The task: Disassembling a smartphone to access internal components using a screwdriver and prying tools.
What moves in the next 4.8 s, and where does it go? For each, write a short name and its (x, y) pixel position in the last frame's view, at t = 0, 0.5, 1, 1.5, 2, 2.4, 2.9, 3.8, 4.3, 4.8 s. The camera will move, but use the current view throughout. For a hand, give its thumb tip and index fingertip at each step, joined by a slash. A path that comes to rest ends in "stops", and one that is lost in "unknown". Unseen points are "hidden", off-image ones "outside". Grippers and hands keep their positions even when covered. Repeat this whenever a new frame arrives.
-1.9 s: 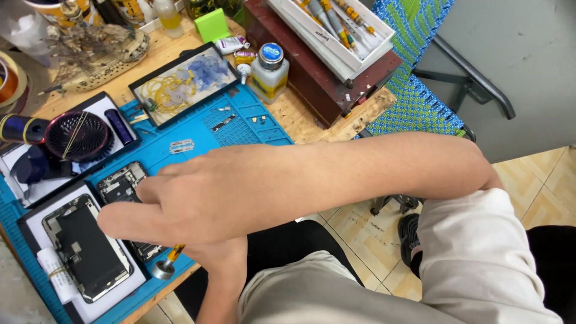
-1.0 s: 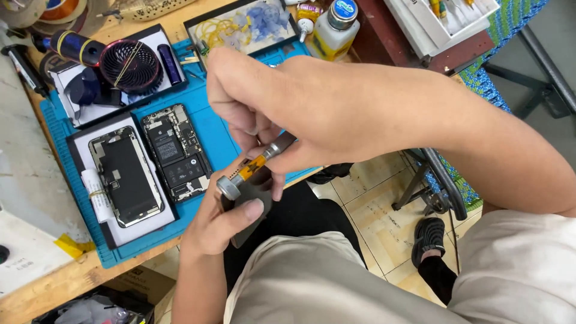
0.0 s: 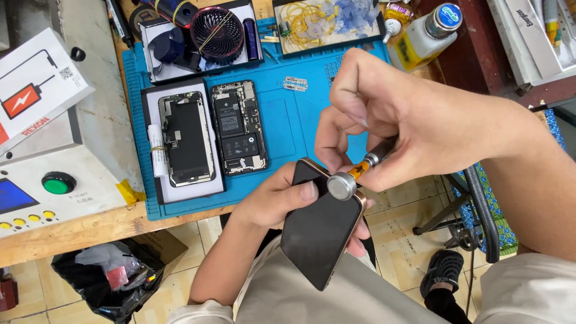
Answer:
gold smartphone: (320, 227) (312, 214) (334, 215) (307, 214) (325, 205) (327, 203) (327, 212) (327, 204) (314, 208) (324, 198)
orange and grey precision screwdriver: (363, 167) (355, 149) (362, 145) (353, 149) (363, 133) (375, 147) (361, 148) (354, 143) (351, 148) (356, 142)
left hand: (311, 192)/(349, 202) (298, 188)/(341, 199) (322, 164)/(371, 188) (315, 206)/(357, 175) (308, 167)/(375, 172) (309, 167)/(375, 191) (311, 162)/(372, 191) (313, 172)/(347, 185) (325, 216)/(347, 165) (303, 168)/(363, 174)
right hand: (356, 181)/(367, 117) (348, 166)/(364, 110) (351, 163)/(370, 111) (349, 162)/(358, 112) (353, 152)/(371, 99) (363, 164)/(370, 121) (356, 165)/(355, 134) (344, 157)/(357, 116) (353, 156)/(357, 120) (349, 153)/(365, 115)

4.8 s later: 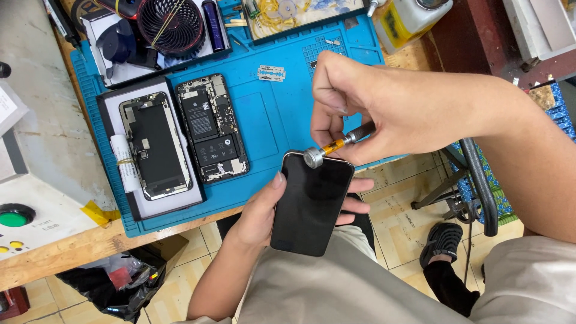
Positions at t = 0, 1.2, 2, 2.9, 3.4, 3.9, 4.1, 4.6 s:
gold smartphone: (310, 204) (304, 219) (306, 217) (297, 220) (299, 223) (297, 191) (306, 163) (312, 178)
orange and grey precision screwdriver: (340, 143) (334, 147) (338, 143) (382, 83) (416, 75) hidden hidden hidden
left hand: (282, 177)/(353, 171) (312, 245)/(333, 163) (307, 222)/(327, 161) (310, 250)/(313, 174) (315, 256)/(302, 176) (334, 200)/(284, 169) (336, 176)/(292, 146) (334, 184)/(286, 158)
right hand: (333, 156)/(348, 112) (337, 157)/(345, 114) (335, 153)/(349, 113) (385, 92)/(399, 64) (403, 85)/(432, 55) outside outside outside

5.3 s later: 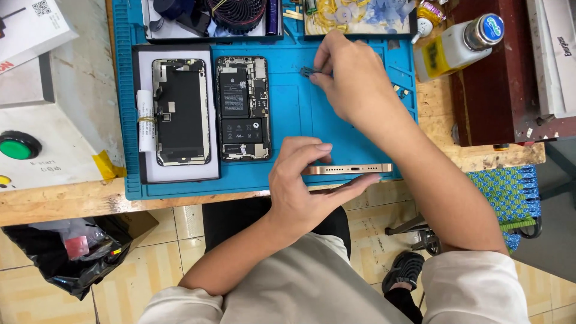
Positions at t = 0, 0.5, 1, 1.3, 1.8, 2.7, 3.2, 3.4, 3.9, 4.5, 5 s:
gold smartphone: (349, 168) (355, 151) (361, 154) (361, 153) (361, 156) (356, 165) (353, 159) (347, 165) (338, 174) (340, 182) (357, 157)
double-edge razor blade: (309, 73) (371, 187) (362, 163) (360, 160) (362, 163) (363, 174) (357, 167) (355, 172) (353, 182) (352, 197) (358, 172)
left hand: (373, 180)/(327, 150) (368, 158)/(326, 135) (367, 172)/(342, 136) (368, 172)/(342, 136) (372, 168)/(340, 150) (352, 174)/(333, 162) (365, 170)/(330, 158) (359, 169)/(330, 160) (337, 175)/(324, 171) (335, 182)/(321, 181) (356, 190)/(325, 144)
right hand: (315, 78)/(322, 64) (380, 167)/(386, 175) (372, 145)/(372, 152) (372, 145)/(369, 149) (377, 150)/(372, 149) (372, 155)/(376, 168) (372, 158)/(373, 159) (368, 164)/(374, 161) (362, 175)/(371, 175) (371, 194)/(375, 185) (371, 171)/(376, 163)

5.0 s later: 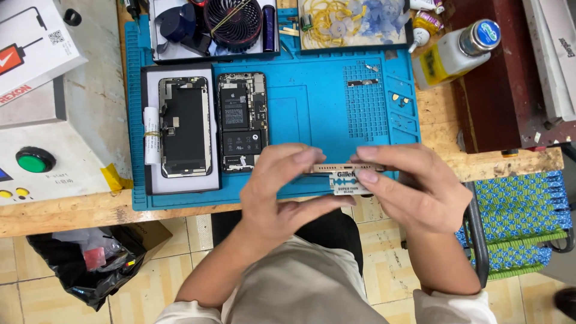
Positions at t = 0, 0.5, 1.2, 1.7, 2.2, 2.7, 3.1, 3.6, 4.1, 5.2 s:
gold smartphone: (347, 167) (348, 169) (349, 167) (338, 164) (334, 159) (346, 165) (348, 179) (349, 178) (341, 176) (325, 199)
double-edge razor blade: (347, 183) (347, 186) (348, 178) (343, 176) (337, 175) (342, 186) (346, 194) (347, 188) (350, 182) (347, 214)
left hand: (349, 201)/(311, 156) (334, 185)/(337, 172) (329, 176)/(337, 168) (337, 182)/(326, 136) (334, 178)/(333, 149) (329, 188)/(334, 162) (334, 195)/(340, 182) (336, 191)/(340, 183) (353, 206)/(332, 153) (356, 208)/(299, 211)
right hand: (362, 181)/(364, 173) (355, 180)/(359, 174) (357, 178)/(363, 171) (362, 177)/(362, 168) (358, 166)/(362, 170) (367, 183)/(363, 169) (357, 195)/(362, 183) (359, 186)/(361, 178) (366, 182)/(370, 176) (357, 212)/(363, 204)

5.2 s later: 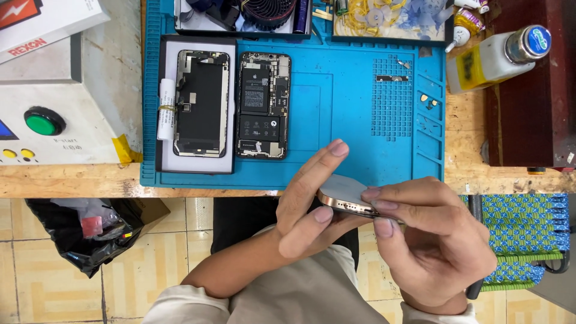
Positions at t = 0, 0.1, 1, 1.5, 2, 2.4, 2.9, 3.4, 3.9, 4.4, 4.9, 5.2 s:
gold smartphone: (348, 198) (349, 198) (353, 201) (368, 212) (379, 208) (379, 204) (360, 195) (365, 189) (361, 183) (361, 177) (369, 177) (376, 174)
double-edge razor blade: (378, 219) (378, 219) (388, 223) (415, 242) (445, 244) (439, 235) (393, 210) (369, 63) (322, 71) stops
left hand: (378, 211)/(324, 209) (340, 209)/(330, 176) (385, 236)/(322, 203) (385, 229)/(333, 201) (373, 205)/(331, 191) (388, 220)/(343, 197) (393, 221)/(353, 204) (392, 193)/(375, 202) (397, 192)/(376, 207) (400, 189)/(383, 199) (389, 190)/(388, 199) (383, 199)/(385, 200)
right hand: (380, 216)/(387, 208) (379, 216)/(386, 210) (383, 222)/(392, 219) (400, 247)/(421, 242) (426, 245)/(447, 244) (426, 237)/(443, 238) (391, 213)/(398, 207) (383, 69)/(385, 55) (405, 133)/(401, 139) (434, 212)/(418, 215) (430, 220)/(412, 191) (428, 207)/(418, 180)

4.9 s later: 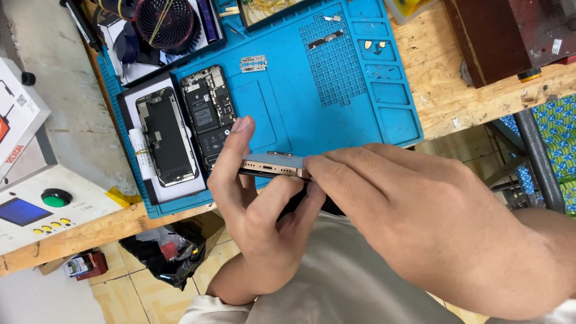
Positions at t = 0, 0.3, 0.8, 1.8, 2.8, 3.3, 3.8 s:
gold smartphone: (272, 167) (277, 162) (279, 161) (298, 173) (259, 156) (269, 152) (278, 146)
left hand: (312, 168)/(298, 181) (315, 178)/(294, 184) (311, 181)/(290, 189) (330, 175)/(258, 140) (205, 193)/(222, 106) (217, 187)/(235, 104) (244, 170)/(259, 98)
right hand: (345, 190)/(318, 167) (335, 178)/(318, 153) (338, 166)/(323, 152) (372, 175)/(250, 185) (287, 211)/(301, 147) (292, 209)/(304, 147) (295, 202)/(309, 143)

